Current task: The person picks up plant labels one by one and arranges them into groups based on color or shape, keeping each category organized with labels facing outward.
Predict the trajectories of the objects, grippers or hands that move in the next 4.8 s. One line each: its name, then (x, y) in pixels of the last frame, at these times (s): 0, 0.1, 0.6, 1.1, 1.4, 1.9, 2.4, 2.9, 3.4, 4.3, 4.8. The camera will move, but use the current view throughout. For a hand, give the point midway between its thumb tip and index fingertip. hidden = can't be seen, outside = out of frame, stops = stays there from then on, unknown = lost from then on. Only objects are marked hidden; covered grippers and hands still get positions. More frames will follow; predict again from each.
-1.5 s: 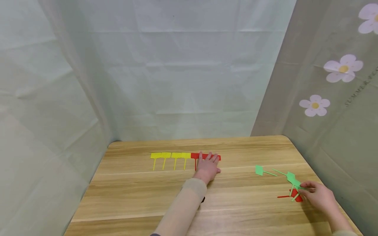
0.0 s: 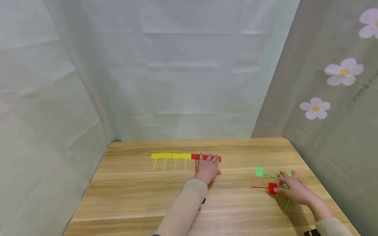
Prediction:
red plant label: (272, 188) (268, 183) (255, 158) (241, 154) (234, 159) (227, 161) stops
right hand: (271, 190) (268, 185) (253, 161) (239, 155) (229, 156) (221, 157) (220, 156) (220, 156) (220, 157) (221, 154) (220, 153)

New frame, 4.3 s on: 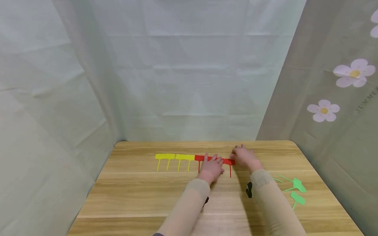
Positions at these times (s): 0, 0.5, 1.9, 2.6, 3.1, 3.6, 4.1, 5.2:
left hand: (218, 167) (218, 165) (227, 164) (227, 167) stops
right hand: (225, 156) (223, 155) (266, 169) (264, 172) (256, 171) (256, 175) (257, 175) (260, 175)

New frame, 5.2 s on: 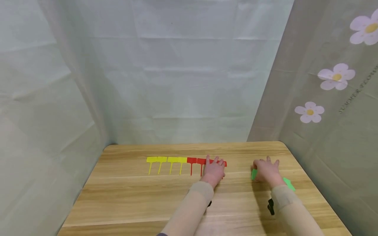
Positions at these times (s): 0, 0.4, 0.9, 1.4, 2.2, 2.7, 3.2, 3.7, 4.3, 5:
green plant label: (255, 174) (253, 171) (251, 166) (256, 155) (246, 159) (242, 156) (235, 159) (233, 163) (232, 165) (232, 165)
right hand: (252, 175) (248, 174) (247, 163) (253, 151) (244, 158) (240, 157) (234, 158) (232, 162) stops

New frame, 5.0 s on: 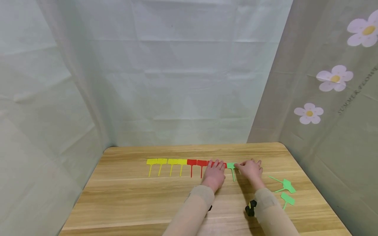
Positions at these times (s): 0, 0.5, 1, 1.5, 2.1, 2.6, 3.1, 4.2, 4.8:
right hand: (232, 166) (232, 166) (233, 167) (233, 167) (234, 166) (239, 164) (256, 165) (282, 191) (283, 189)

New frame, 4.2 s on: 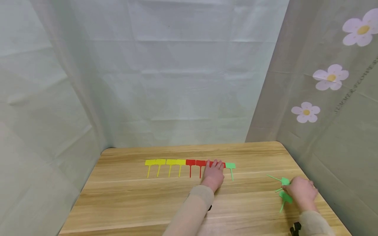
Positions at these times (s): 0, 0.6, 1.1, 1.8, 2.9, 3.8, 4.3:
green plant label: (286, 187) (285, 187) (285, 187) (285, 187) (286, 183) (274, 165) (256, 162)
right hand: (280, 189) (282, 187) (284, 187) (284, 186) (283, 185) (271, 164) (253, 159)

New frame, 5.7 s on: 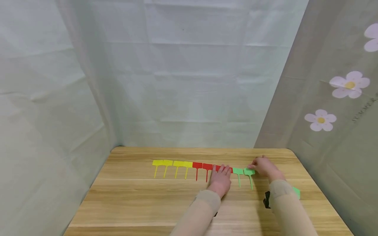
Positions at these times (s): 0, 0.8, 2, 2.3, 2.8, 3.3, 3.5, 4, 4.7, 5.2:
right hand: (244, 168) (243, 168) (245, 169) (246, 168) (257, 169) (279, 180) (287, 186) (289, 202) (288, 208) (290, 209)

